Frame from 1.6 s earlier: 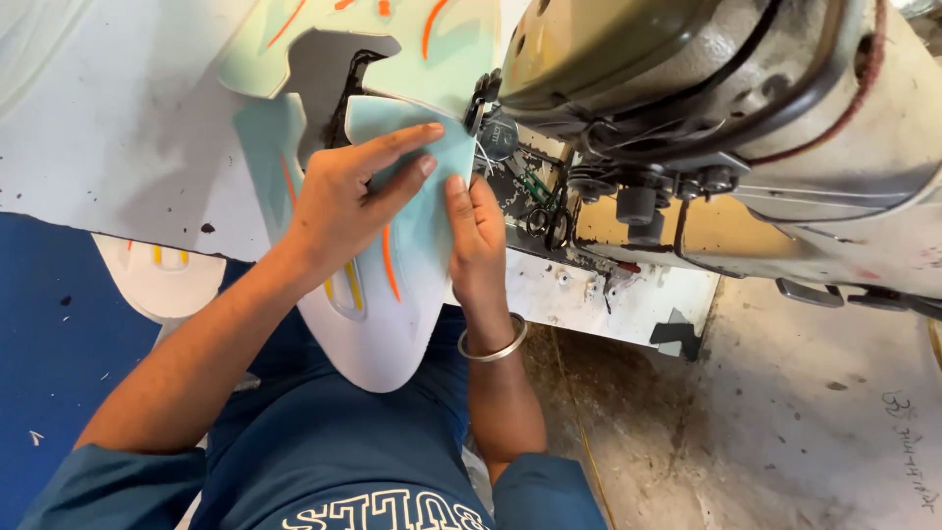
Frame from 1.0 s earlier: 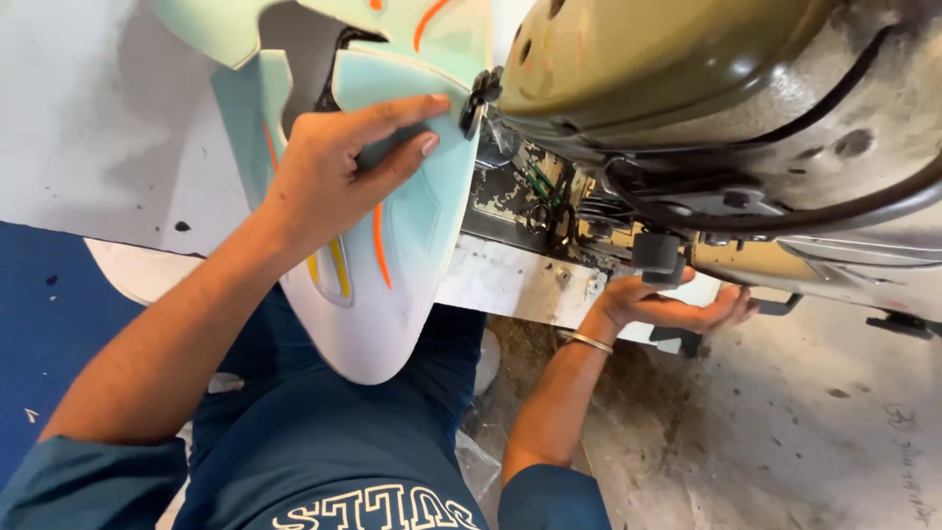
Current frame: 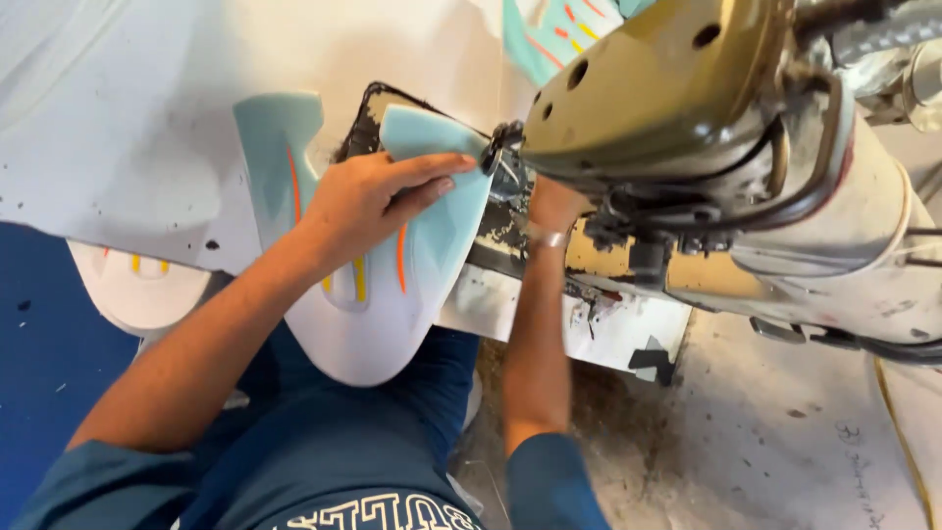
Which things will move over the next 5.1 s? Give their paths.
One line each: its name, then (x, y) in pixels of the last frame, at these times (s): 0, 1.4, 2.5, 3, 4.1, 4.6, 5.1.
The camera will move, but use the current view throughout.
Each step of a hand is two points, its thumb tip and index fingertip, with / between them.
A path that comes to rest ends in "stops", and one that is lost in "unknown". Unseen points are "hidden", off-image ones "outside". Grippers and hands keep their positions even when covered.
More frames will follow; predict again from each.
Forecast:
teal and white shoe upper: (567, 29) (581, 150) (581, 150) (581, 150) hidden hidden hidden
teal and white shoe upper: (355, 253) (364, 213) (347, 208) (347, 208) (349, 219) (328, 202) (340, 157)
black-handled scissors: hidden (539, 224) (586, 258) (560, 206) (548, 236) stops
left hand: (446, 187)/(468, 159) (311, 165)/(290, 117) (122, 217)/(129, 196) (104, 223)/(115, 199) (243, 244)/(185, 208) (255, 244)/(261, 214) (278, 207)/(266, 161)
right hand: (546, 146)/(565, 137) (536, 220)/(544, 210) (557, 267)/(534, 273) (551, 191)/(516, 215) (451, 246)/(444, 226) (444, 261)/(442, 216) (451, 242)/(446, 205)

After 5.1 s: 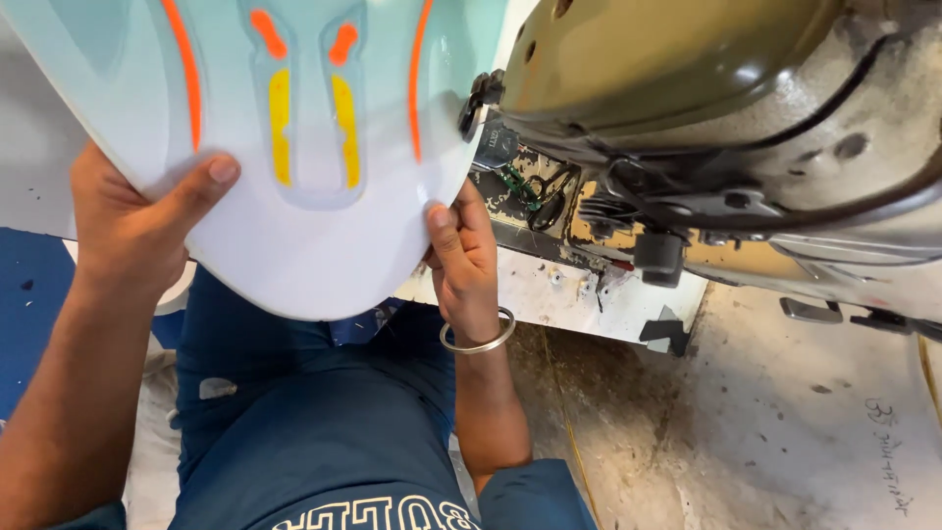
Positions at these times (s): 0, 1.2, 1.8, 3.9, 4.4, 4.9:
teal and white shoe upper: (309, 110) (209, 96) (313, 150) outside stops
teal and white shoe upper: hidden hidden hidden hidden outside (334, 289)
left hand: (229, 171)/(212, 116) (268, 220)/(239, 183) (296, 280)/(314, 251) unknown
right hand: (442, 208)/(437, 165) (448, 189)/(421, 194) (440, 200)/(418, 179) (438, 225)/(448, 212) (375, 273)/(385, 230) (454, 245)/(430, 238)

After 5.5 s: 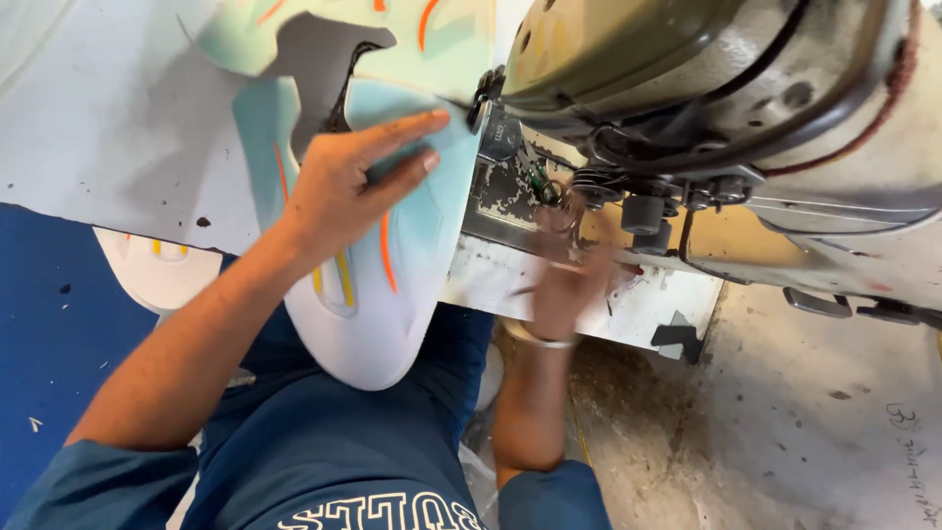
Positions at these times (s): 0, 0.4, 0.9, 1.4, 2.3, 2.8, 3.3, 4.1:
teal and white shoe upper: (375, 18) (375, 18) outside hidden hidden hidden hidden hidden
teal and white shoe upper: (353, 243) (347, 228) (338, 219) (339, 205) (307, 137) (355, 60) (363, 34) (267, 141)
left hand: (433, 164)/(442, 115) (433, 152)/(445, 103) (433, 148)/(446, 99) (369, 167)/(343, 101) (227, 173)/(207, 133) (259, 73)/(238, 33) (247, 64)/(223, 32) (332, 274)/(317, 217)
right hand: (588, 242)/(608, 229) (716, 273)/(750, 289) (493, 54)/(480, 26) (491, 197)/(474, 193) (433, 221)/(420, 184) (458, 190)/(439, 160) (457, 179)/(431, 171) (444, 184)/(421, 179)

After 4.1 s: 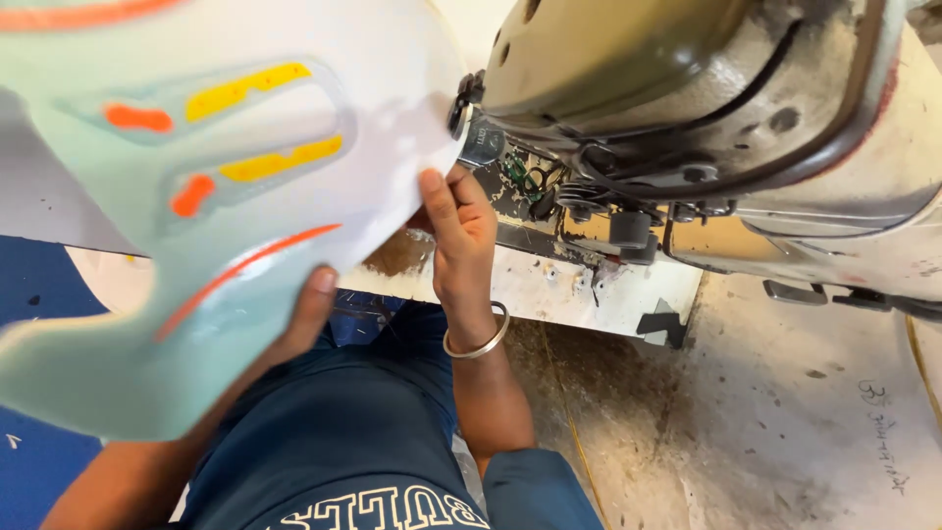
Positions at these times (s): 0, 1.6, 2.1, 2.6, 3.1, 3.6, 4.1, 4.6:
teal and white shoe upper: (250, 140) (331, 3) outside stops
teal and white shoe upper: hidden hidden hidden outside (319, 252) (338, 274) (316, 246) (310, 243)
left hand: (327, 276)/(308, 218) (375, 125)/(360, 33) unknown
right hand: (438, 177)/(413, 173) (449, 167)/(416, 171) (455, 233)/(436, 236) (389, 237)/(378, 229) (447, 207)/(437, 196) (444, 184)/(416, 185) (761, 284)/(791, 286) (716, 263)/(743, 269)

